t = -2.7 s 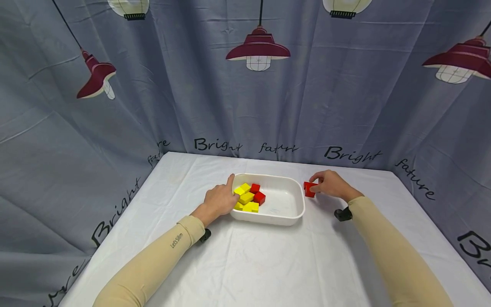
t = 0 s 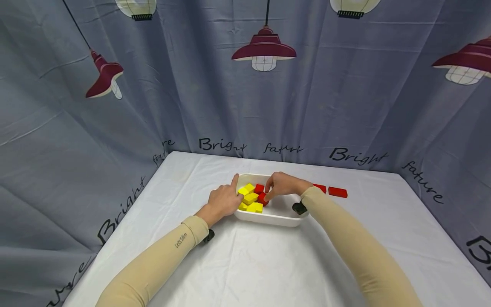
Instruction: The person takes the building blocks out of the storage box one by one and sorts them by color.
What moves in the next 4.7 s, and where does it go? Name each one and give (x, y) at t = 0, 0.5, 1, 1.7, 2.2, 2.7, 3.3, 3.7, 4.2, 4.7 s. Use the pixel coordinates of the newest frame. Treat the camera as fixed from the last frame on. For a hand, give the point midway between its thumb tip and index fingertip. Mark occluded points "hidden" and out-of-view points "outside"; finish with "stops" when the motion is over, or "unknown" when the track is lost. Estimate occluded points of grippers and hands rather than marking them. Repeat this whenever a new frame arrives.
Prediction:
red cube block: (262, 199) (263, 198) (263, 198) (263, 196) (267, 193) (275, 189) (289, 187) (301, 186) (315, 187) (326, 190)
right hand: (271, 198) (270, 201) (271, 202) (272, 198) (275, 194) (282, 191) (298, 189) (311, 188) (323, 189) (333, 191)

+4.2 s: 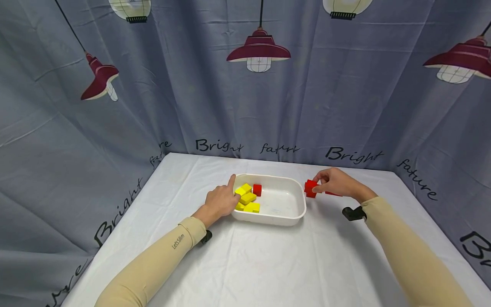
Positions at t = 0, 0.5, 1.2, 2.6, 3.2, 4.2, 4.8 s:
red cube block: (311, 186) (322, 188) (325, 194) stops
right hand: (319, 188) (329, 189) (333, 193) (327, 189) (315, 185) (285, 186) (273, 186)

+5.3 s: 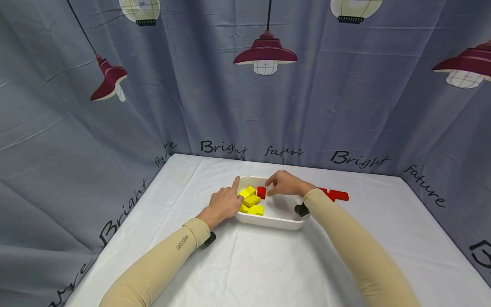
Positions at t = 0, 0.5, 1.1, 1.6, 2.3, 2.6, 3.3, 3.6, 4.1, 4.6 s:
red cube block: (262, 193) (261, 193) (262, 193) (267, 190) (280, 185) (288, 183) (313, 182) (324, 184) (338, 188) (345, 195)
right hand: (272, 191) (269, 194) (271, 194) (276, 191) (289, 185) (298, 183) (323, 183) (334, 185) (347, 190) (354, 195)

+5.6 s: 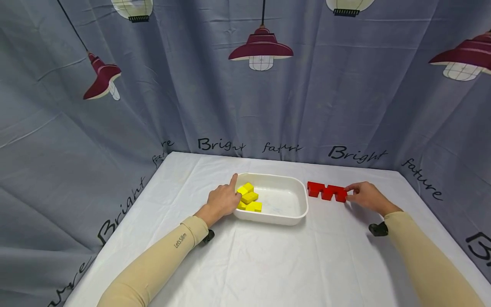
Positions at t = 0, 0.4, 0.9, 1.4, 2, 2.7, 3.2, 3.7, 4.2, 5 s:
right hand: (352, 194) (346, 189) (332, 183) (310, 182) (282, 184) (267, 189) (263, 194) stops

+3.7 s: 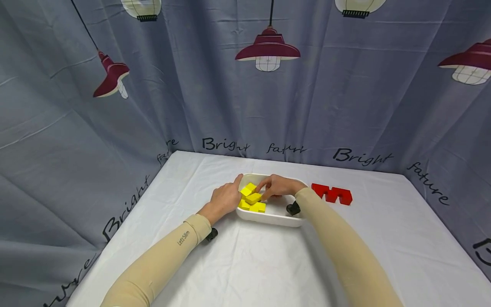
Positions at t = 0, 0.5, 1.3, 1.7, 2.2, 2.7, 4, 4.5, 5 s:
yellow rectangular block: (254, 198) (253, 199) (254, 199) (258, 195) (266, 191) (280, 190) (318, 194) (328, 197) (325, 205)
right hand: (265, 197) (265, 198) (267, 199) (270, 195) (278, 191) (293, 192) (331, 197) (340, 201) (337, 209)

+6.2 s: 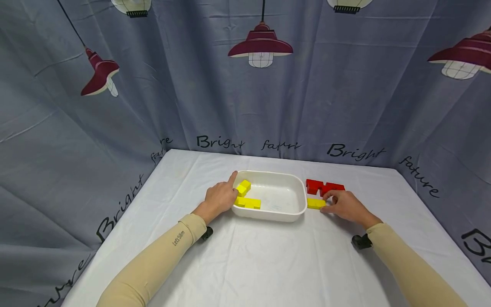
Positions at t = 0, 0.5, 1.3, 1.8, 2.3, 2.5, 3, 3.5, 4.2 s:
right hand: (328, 205) (317, 196) (293, 191) (281, 192) (272, 196) (269, 198) (265, 202) (264, 205) (268, 201)

